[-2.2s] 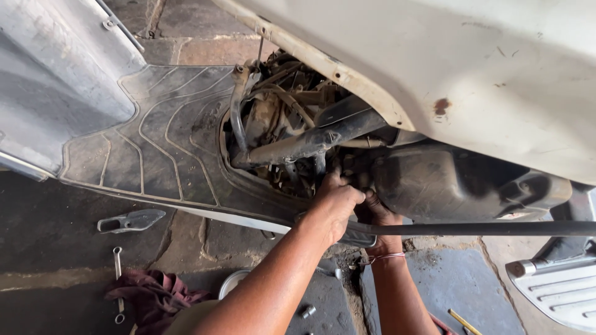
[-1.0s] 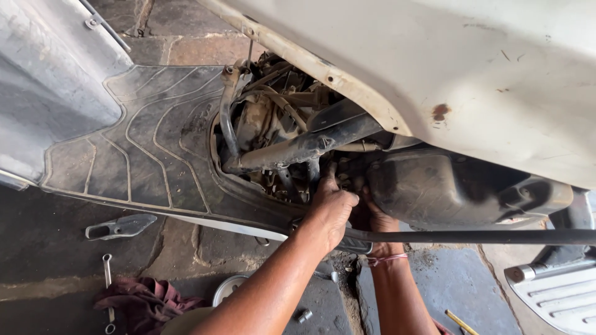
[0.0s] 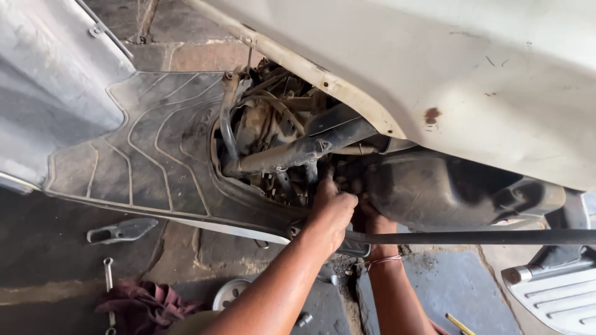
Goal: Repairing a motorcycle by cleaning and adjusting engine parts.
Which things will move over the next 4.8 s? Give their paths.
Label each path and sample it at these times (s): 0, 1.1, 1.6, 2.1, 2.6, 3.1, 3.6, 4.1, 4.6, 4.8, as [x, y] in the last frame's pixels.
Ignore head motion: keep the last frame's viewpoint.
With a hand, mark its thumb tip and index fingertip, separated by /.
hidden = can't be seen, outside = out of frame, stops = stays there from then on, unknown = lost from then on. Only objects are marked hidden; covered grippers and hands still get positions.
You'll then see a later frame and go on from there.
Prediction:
toothed finned pulley wheel: hidden hidden hidden hidden [350, 180] [342, 175] [346, 167] [344, 162] stops
left hand: [354, 198]/[344, 158] [359, 192]/[353, 155] [355, 195]/[345, 155] [358, 194]/[342, 161] [324, 174]/[332, 151] [321, 179]/[329, 155] [338, 191]/[341, 163] [349, 187]/[333, 160] [348, 180]/[331, 153] [346, 179]/[332, 153]
right hand: [362, 193]/[372, 172] [360, 190]/[374, 169] [362, 185]/[375, 168] [364, 185]/[371, 172] [369, 172]/[368, 167] [367, 170]/[365, 160] [371, 167]/[366, 162] [372, 167]/[364, 164] [367, 168]/[357, 162] [366, 167]/[357, 162]

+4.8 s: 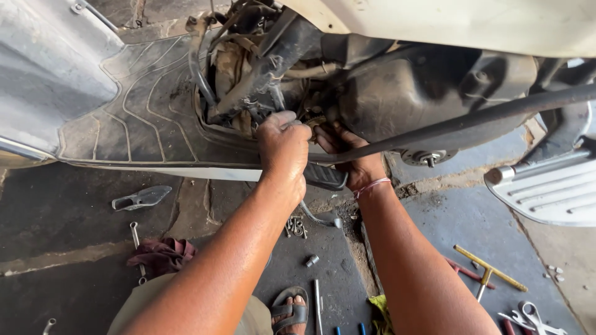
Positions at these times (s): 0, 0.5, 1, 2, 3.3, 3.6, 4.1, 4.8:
left hand: [305, 131]/[295, 111] [315, 138]/[309, 113] [319, 141]/[313, 107] [325, 140]/[317, 106] [313, 110]/[313, 103] [304, 106]/[313, 104] [304, 104]/[315, 100] [312, 109]/[313, 106]
right hand: [341, 125]/[332, 122] [338, 131]/[334, 127] [335, 141]/[339, 133] [329, 141]/[342, 126] [339, 143]/[334, 141] [339, 142]/[333, 136] [340, 146]/[340, 137] [332, 141]/[350, 122]

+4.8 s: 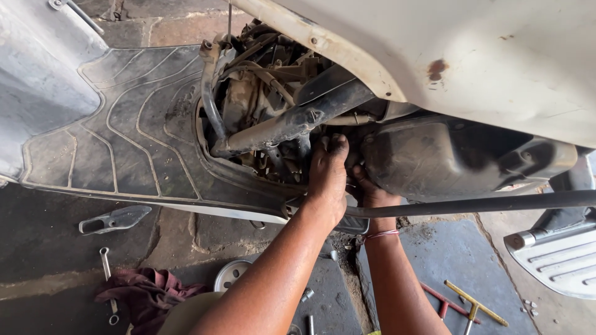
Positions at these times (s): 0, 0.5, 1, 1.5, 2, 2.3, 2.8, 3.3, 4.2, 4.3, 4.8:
left hand: [342, 136]/[336, 130] [352, 171]/[334, 142] [350, 174]/[327, 147] [349, 170]/[326, 147] [347, 170]/[328, 148] [349, 171]/[328, 150] [345, 171]/[328, 149] [347, 170]/[326, 149] [347, 167]/[329, 149] [347, 167]/[329, 146] [349, 172]/[333, 148]
right hand: [354, 168]/[371, 149] [359, 176]/[367, 167] [355, 177]/[371, 162] [354, 178]/[369, 165] [353, 180]/[367, 163] [353, 180]/[367, 161] [355, 182]/[364, 168] [355, 179]/[365, 165] [357, 183]/[368, 168] [356, 184]/[367, 168] [355, 178]/[368, 164]

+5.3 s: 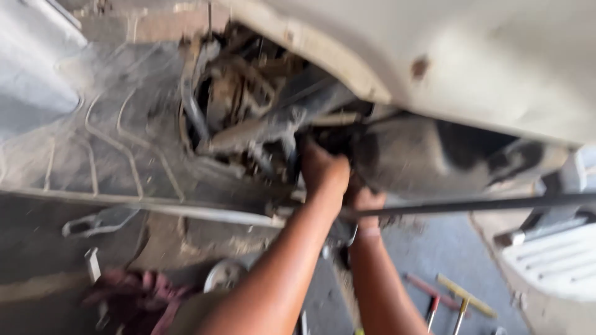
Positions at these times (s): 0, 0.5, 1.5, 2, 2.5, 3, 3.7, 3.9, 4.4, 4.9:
left hand: [335, 159]/[308, 137] [321, 148]/[313, 125] [311, 142]/[305, 121] [328, 151]/[320, 121] [327, 155]/[328, 129] [334, 155]/[327, 132] [311, 155]/[311, 148] [314, 156]/[314, 148] [315, 157]/[317, 150] [311, 151]/[312, 146]
right hand: [353, 176]/[356, 167] [374, 201]/[369, 197] [365, 152]/[355, 151] [360, 148]/[342, 142] [362, 145]/[347, 140] [361, 150]/[353, 137] [356, 146]/[353, 145] [356, 149]/[352, 143] [354, 143]/[355, 137] [375, 191]/[373, 189]

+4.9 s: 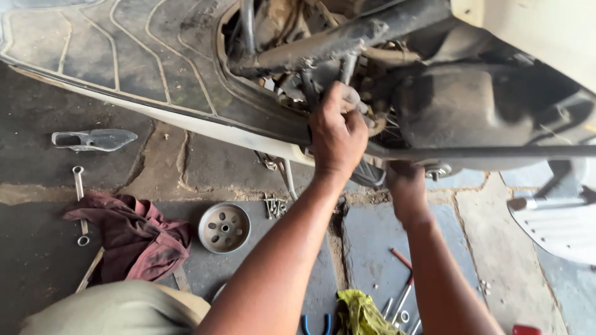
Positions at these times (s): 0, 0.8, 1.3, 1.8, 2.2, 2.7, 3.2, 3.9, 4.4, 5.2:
round metal clutch drum: [223, 228] [223, 228] [223, 228] [223, 228] [223, 228] [223, 228] [223, 228] [366, 259] [375, 235] [424, 189]
yellow-green rag: [365, 315] [380, 303] [468, 297] [424, 258] [384, 223] [314, 311] stops
black ribbed folding foot peg: [369, 173] [356, 173] [314, 172] [305, 190] stops
left hand: [351, 105]/[355, 99] [374, 188]/[355, 143] [333, 200]/[371, 154] [424, 284]/[394, 266] [445, 252]/[454, 249] [280, 98]/[276, 73] [331, 128]/[329, 106] [367, 213]/[356, 228] [379, 211]/[355, 235] [400, 181]/[407, 152]
right hand: [380, 171]/[377, 169] [415, 304]/[404, 299] [566, 316]/[545, 294] unknown

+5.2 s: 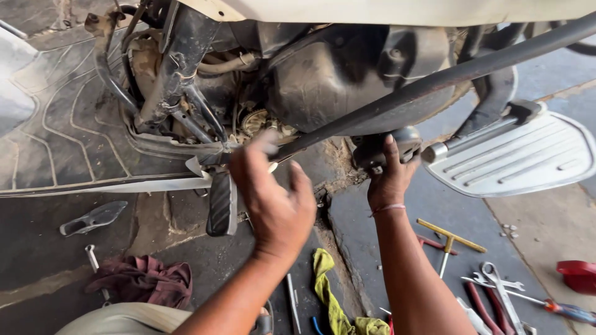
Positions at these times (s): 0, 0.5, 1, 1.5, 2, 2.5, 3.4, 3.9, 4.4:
round metal clutch drum: [386, 149] [381, 146] [378, 140] [377, 138] [371, 136] [361, 141] stops
left hand: [292, 164]/[272, 137] [256, 172]/[235, 145] [259, 172]/[239, 143] [263, 174]/[243, 143] [262, 174]/[244, 145] [253, 173]/[247, 155] [256, 188]/[251, 171] [246, 177]/[243, 161] [336, 249]/[336, 242]
right hand: [391, 141]/[415, 136] [365, 135]/[416, 139] [350, 145]/[416, 132] [368, 135]/[386, 132] [354, 145]/[410, 125] [328, 210]/[332, 213] [260, 234]/[260, 232] [312, 246]/[311, 247] outside/[355, 330]

